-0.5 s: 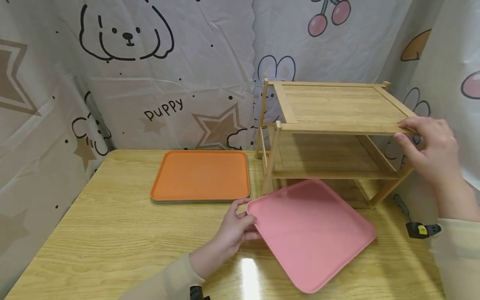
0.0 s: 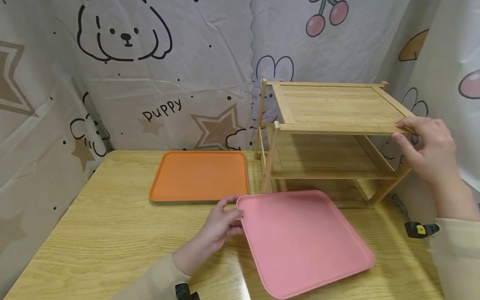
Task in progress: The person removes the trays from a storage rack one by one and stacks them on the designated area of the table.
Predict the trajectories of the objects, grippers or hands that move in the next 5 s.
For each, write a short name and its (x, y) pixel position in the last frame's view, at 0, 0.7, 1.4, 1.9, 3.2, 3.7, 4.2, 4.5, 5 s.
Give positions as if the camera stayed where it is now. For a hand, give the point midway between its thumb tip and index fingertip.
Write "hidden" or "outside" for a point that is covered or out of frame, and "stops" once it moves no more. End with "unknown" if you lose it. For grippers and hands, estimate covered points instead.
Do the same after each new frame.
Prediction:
pink tray: (303, 238) (281, 239) (251, 235) (227, 232) (193, 178) (199, 175) stops
left hand: (243, 204) (226, 195) (201, 190) (179, 187) (147, 150) (154, 152) (154, 156) (156, 159) (156, 165)

